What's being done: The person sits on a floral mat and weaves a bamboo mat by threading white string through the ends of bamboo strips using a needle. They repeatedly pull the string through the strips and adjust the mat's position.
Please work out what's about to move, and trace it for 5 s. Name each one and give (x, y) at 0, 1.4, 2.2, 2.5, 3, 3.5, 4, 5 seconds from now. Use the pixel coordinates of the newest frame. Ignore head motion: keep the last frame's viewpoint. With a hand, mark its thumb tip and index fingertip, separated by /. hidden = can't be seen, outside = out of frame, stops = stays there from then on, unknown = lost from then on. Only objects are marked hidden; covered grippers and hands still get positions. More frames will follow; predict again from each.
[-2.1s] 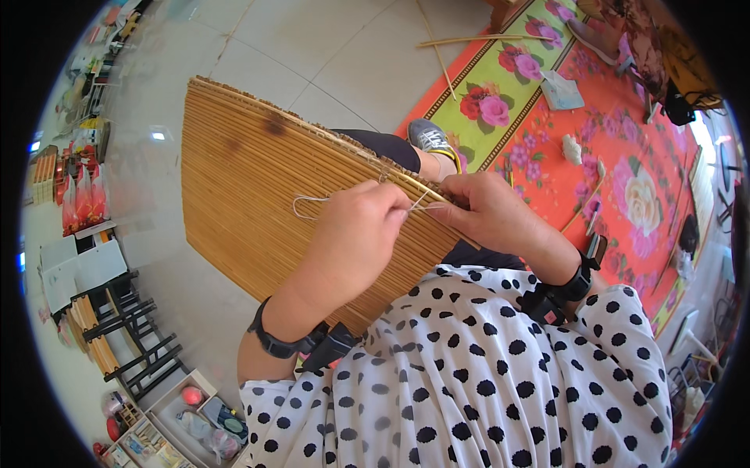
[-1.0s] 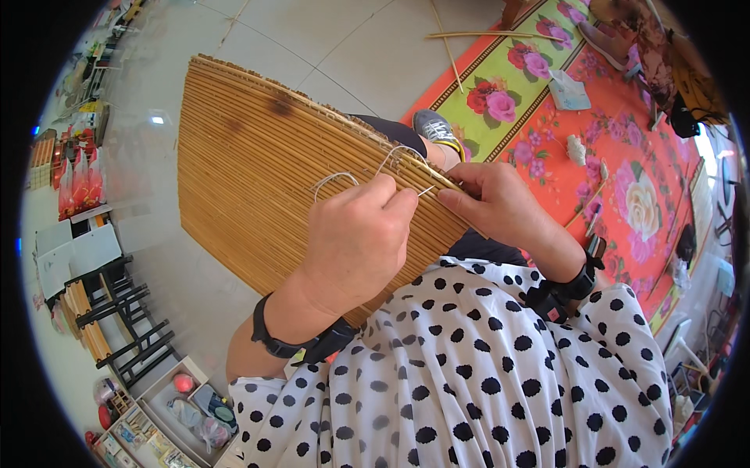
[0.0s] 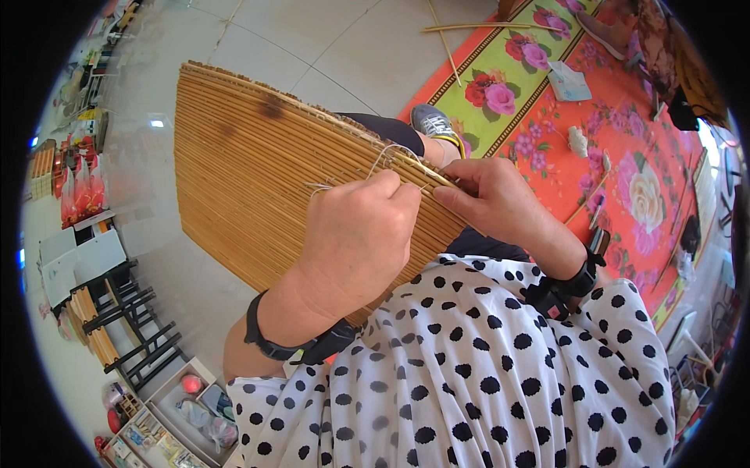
bamboo strip mat: (295, 185) (296, 186) (297, 217) (309, 224) hidden (175, 180) (268, 187) (286, 175)
needle with white string: (422, 188) hidden (223, 246) stops
left hand: (399, 214)/(397, 214) (414, 209)/(413, 203) (317, 140)/(330, 92) (278, 152)/(267, 119) unknown
right hand: (439, 196)/(440, 188) (439, 196)/(442, 188) (435, 195)/(449, 199) (475, 152)/(438, 189) (325, 289)/(288, 8) (307, 190)/(273, 174) (364, 216)/(347, 196) (294, 225)/(298, 204)

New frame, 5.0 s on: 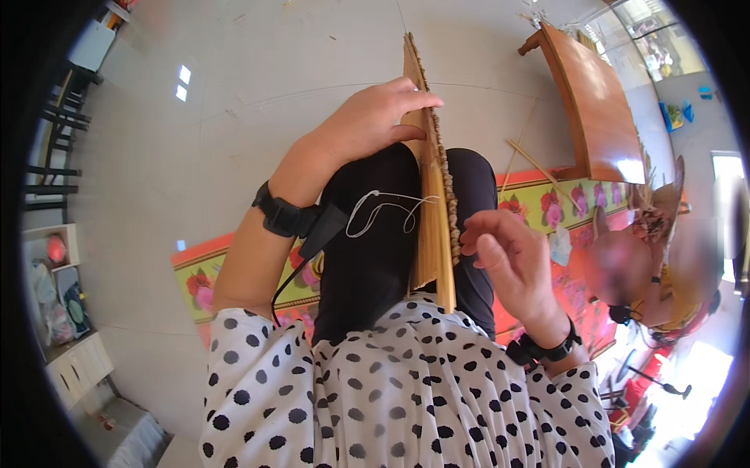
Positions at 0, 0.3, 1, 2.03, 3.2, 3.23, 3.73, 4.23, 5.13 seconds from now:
bamboo strip mat: (431, 175) (445, 174) (422, 146) (430, 145) (446, 163) (445, 163) (442, 152) stops
needle with white string: (398, 197) (398, 197) (434, 193) (439, 196) (414, 200) (411, 201) (397, 201) (394, 193) (403, 187)
left hand: (416, 133)/(441, 103) (436, 128)/(460, 100) (430, 223)/(424, 198) (427, 203)/(418, 199) (385, 200)/(402, 194) (381, 200)/(400, 194) (363, 201)/(390, 196) (361, 204)/(389, 196) (385, 210)/(407, 200)
right hand: (471, 241)/(469, 224) (473, 235)/(485, 202) (463, 238)/(484, 207) (471, 237)/(486, 223) (410, 270)/(455, 211) (410, 269)/(455, 210) (410, 276)/(447, 205) (417, 273)/(452, 202) (418, 268)/(451, 202)

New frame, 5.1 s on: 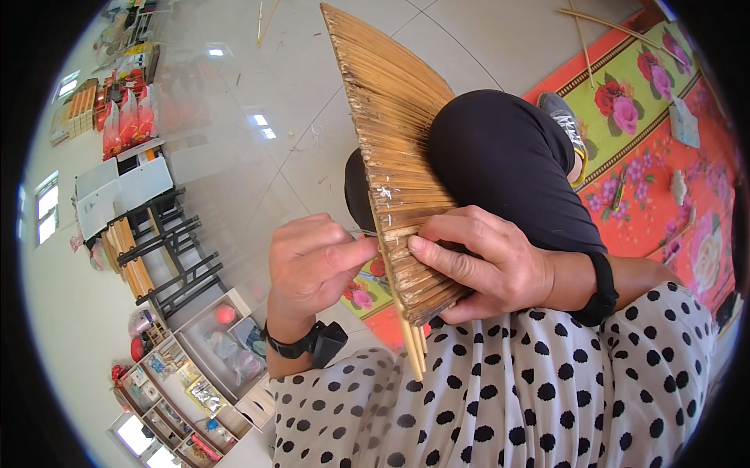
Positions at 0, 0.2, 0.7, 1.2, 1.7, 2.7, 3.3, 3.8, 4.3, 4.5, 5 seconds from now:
bamboo strip mat: (395, 150) (396, 149) (402, 165) (393, 159) (403, 202) (432, 42) (439, 99) (400, 90) (372, 103) (369, 109) (390, 106)
needle with white string: (366, 234) (373, 234) (397, 237) (445, 234) (454, 212) hidden hidden hidden (439, 172) (427, 179) (281, 220)
left hand: (373, 254)/(376, 246) (376, 251)/(376, 245) (382, 242)/(374, 245) (384, 243)/(374, 233) (384, 197)/(394, 190) (445, 121)/(425, 136) (521, 144)/(496, 158) (513, 151)/(468, 151) (457, 158)/(447, 154) (451, 160)/(443, 161) (248, 228)/(252, 223)
right hand: (438, 293)/(412, 236) (440, 295)/(412, 237) (458, 285)/(423, 232) (444, 282)/(429, 221) (448, 269)/(426, 213) (439, 91)/(508, 90) (510, 79)/(557, 98) (475, 116)/(513, 107) (464, 129)/(504, 133) (459, 133)/(498, 137) (473, 122)/(514, 123)

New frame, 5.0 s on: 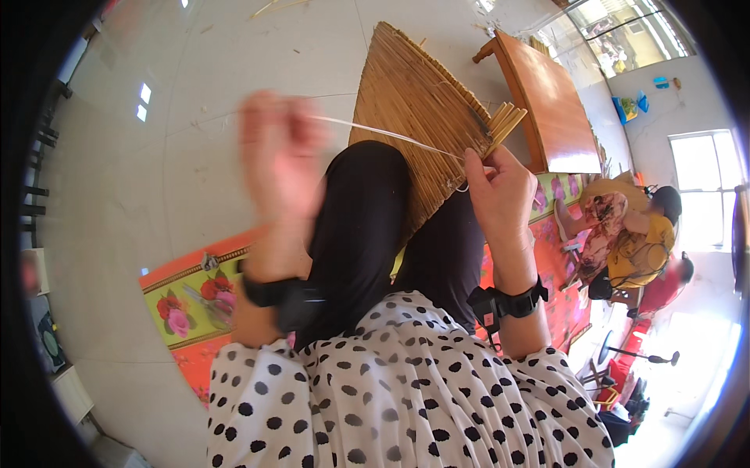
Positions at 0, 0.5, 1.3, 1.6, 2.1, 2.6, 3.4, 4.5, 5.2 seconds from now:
bamboo strip mat: (420, 123) (418, 119) (434, 119) (437, 113) (442, 109) (431, 110) (436, 115) (402, 109) (399, 112)
needle with white string: (328, 119) (444, 170) (424, 167) (398, 161) (381, 160) (402, 170) (418, 161) (334, 166) (341, 156)
left hand: (254, 106)/(263, 106) (433, 181)/(429, 169) (416, 168)/(415, 169) (397, 162)/(398, 157) (395, 162)/(392, 151) (406, 168)/(402, 167) (411, 164)/(410, 161) (355, 169)/(358, 174) (361, 163)/(362, 168)
right hand: (469, 154)/(479, 166) (463, 159)/(479, 169) (427, 200)/(449, 172) (424, 205)/(446, 172) (433, 201)/(453, 171) (413, 227)/(430, 174) (425, 191)/(451, 160) (381, 213)/(402, 159) (379, 246)/(401, 177)

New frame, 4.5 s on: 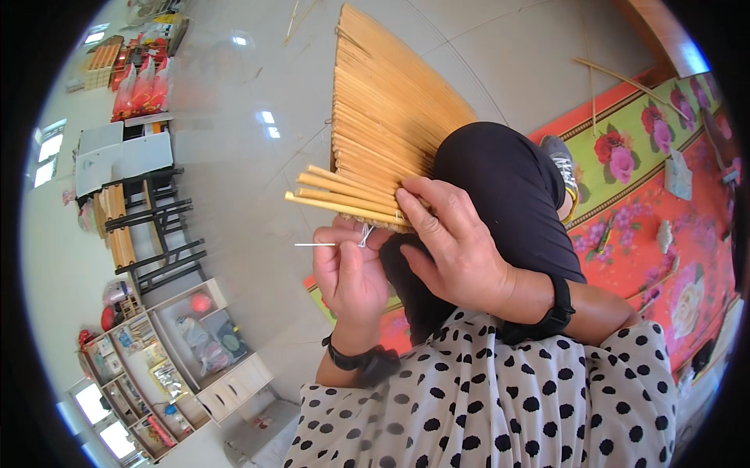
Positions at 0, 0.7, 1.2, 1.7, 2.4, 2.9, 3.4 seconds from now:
needle with white string: (322, 245) (321, 238) (325, 248) (397, 231) (411, 209) hidden hidden
left hand: (339, 242)/(353, 237) (336, 240)/(348, 235) (340, 247)/(354, 242) (391, 225)/(384, 216) (413, 212)/(402, 200) (373, 204)/(371, 190) (381, 225)/(367, 197)
right hand: (412, 249)/(401, 192) (423, 280)/(424, 201) (437, 269)/(422, 210) (436, 287)/(428, 216) (439, 279)/(433, 210) (430, 262)/(409, 204) (433, 259)/(408, 205)

